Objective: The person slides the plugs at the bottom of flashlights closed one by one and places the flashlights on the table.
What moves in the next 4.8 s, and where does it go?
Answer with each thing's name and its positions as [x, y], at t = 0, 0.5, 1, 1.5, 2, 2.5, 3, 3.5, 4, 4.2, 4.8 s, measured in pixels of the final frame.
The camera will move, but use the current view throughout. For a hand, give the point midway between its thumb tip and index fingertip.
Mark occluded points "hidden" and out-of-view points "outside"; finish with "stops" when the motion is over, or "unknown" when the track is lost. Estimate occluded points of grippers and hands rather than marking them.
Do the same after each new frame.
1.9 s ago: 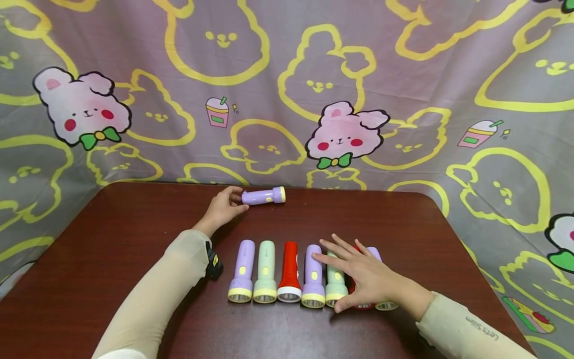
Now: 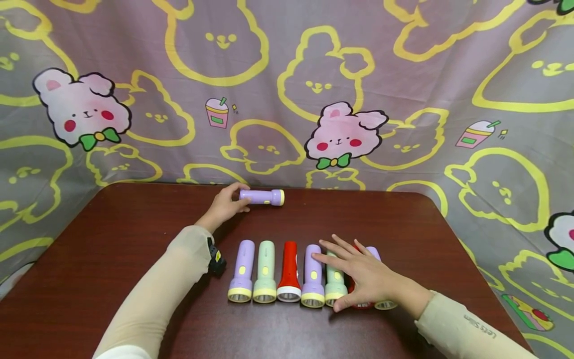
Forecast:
purple flashlight with yellow rim: [262, 197] [262, 197] [261, 198] [259, 198] [251, 195] [243, 194] [235, 197] [241, 210] [257, 231] [262, 239] [278, 250]
left hand: [249, 195] [247, 186] [246, 187] [247, 186] [240, 182] [231, 181] [221, 183] [227, 194] [246, 213] [255, 218] [273, 228]

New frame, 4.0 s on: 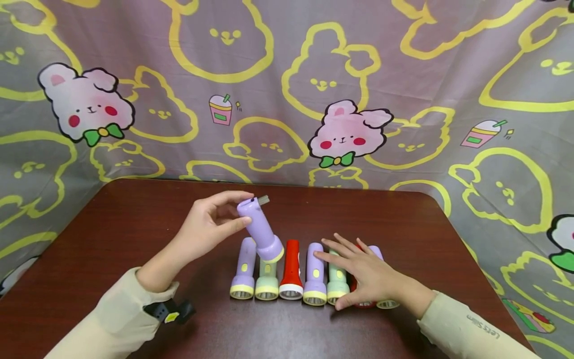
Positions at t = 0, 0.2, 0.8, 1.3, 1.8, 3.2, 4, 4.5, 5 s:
purple flashlight with yellow rim: [261, 229] [266, 237] [281, 248] [286, 250] [291, 251] [290, 252] [287, 260] [286, 262] [284, 255]
left hand: [250, 211] [258, 216] [276, 227] [283, 228] [289, 229] [288, 230] [286, 239] [283, 240] [277, 235]

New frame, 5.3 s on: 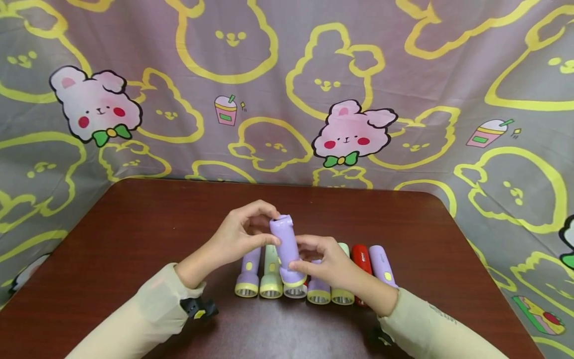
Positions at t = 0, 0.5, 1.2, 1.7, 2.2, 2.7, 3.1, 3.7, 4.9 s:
purple flashlight with yellow rim: [288, 250] [280, 240] [253, 234] [237, 233] [228, 236] [225, 238] [225, 245] [226, 254] hidden
left hand: [279, 231] [271, 220] [250, 209] [236, 206] [232, 209] [229, 212] [231, 221] [227, 229] unknown
right hand: [286, 257] [282, 244] [260, 237] [244, 230] [233, 224] [229, 224] [231, 229] [231, 235] unknown

